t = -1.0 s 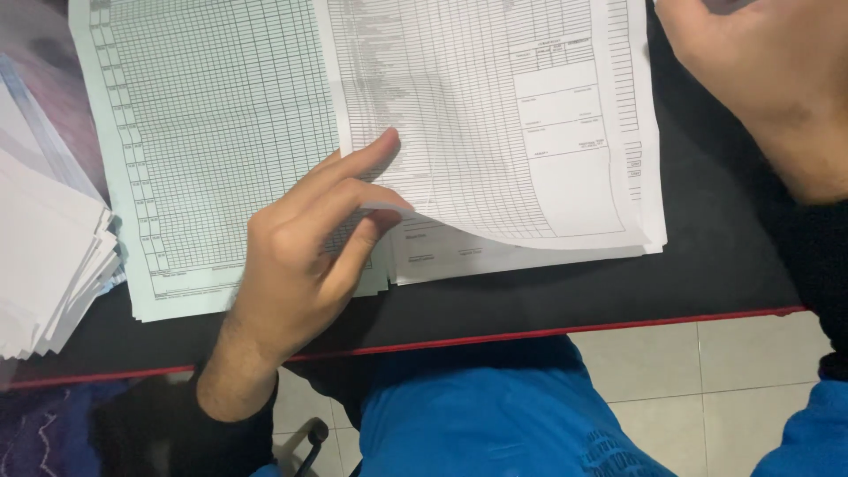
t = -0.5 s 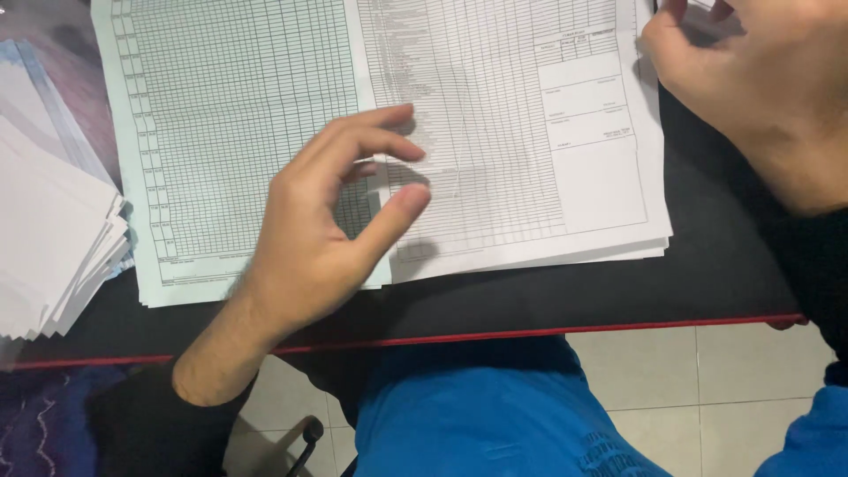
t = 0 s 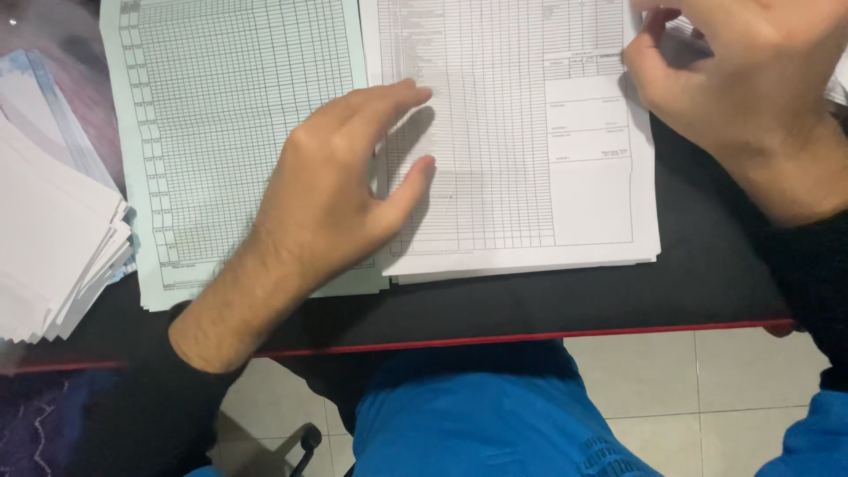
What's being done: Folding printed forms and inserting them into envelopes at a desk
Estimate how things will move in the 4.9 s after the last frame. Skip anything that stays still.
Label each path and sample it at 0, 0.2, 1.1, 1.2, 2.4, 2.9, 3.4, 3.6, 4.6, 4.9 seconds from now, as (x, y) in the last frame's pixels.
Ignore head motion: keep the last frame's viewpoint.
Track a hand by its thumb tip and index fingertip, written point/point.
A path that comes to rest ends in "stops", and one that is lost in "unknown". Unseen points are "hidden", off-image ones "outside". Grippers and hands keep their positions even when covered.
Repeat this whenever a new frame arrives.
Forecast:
left hand: (423, 158)/(422, 92) (448, 161)/(437, 93) (458, 182)/outside (459, 184)/outside (448, 206)/outside (482, 74)/outside (505, 26)/outside (504, 29)/outside (493, 169)/(491, 54) (444, 208)/(469, 37)
right hand: (660, 6)/(659, 30) (647, 9)/(643, 31) (532, 183)/(473, 4) (540, 190)/outside (536, 211)/outside (460, 206)/(453, 75) (466, 222)/(449, 108) (484, 278)/(465, 157) (555, 313)/(527, 243) (547, 203)/(516, 133)

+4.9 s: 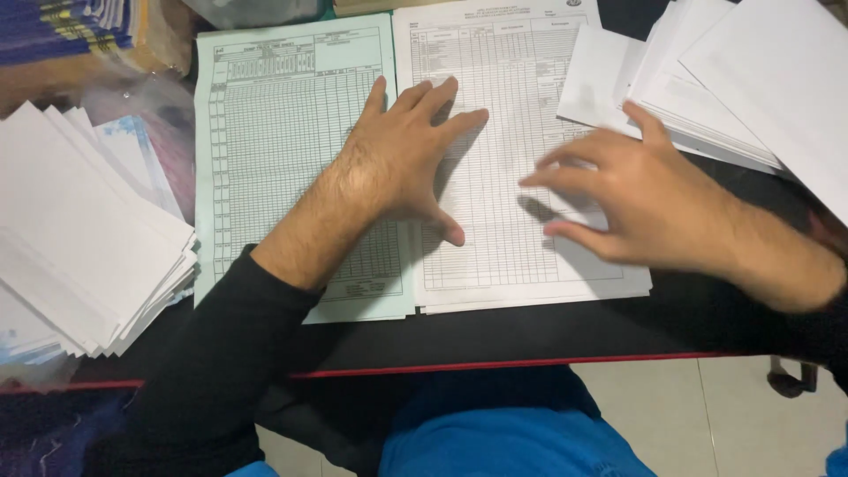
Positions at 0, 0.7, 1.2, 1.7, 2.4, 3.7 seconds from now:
left hand: (461, 247)/(484, 112) (434, 243)/(481, 107) (429, 246)/(481, 108) (429, 244)/(478, 106) (439, 241)/(426, 150) (454, 299)/(433, 309)
right hand: (549, 243)/(523, 186) (570, 251)/(505, 98) (574, 254)/(503, 97) (570, 255)/(501, 97) (525, 226)/(491, 136) (463, 284)/(492, 287)

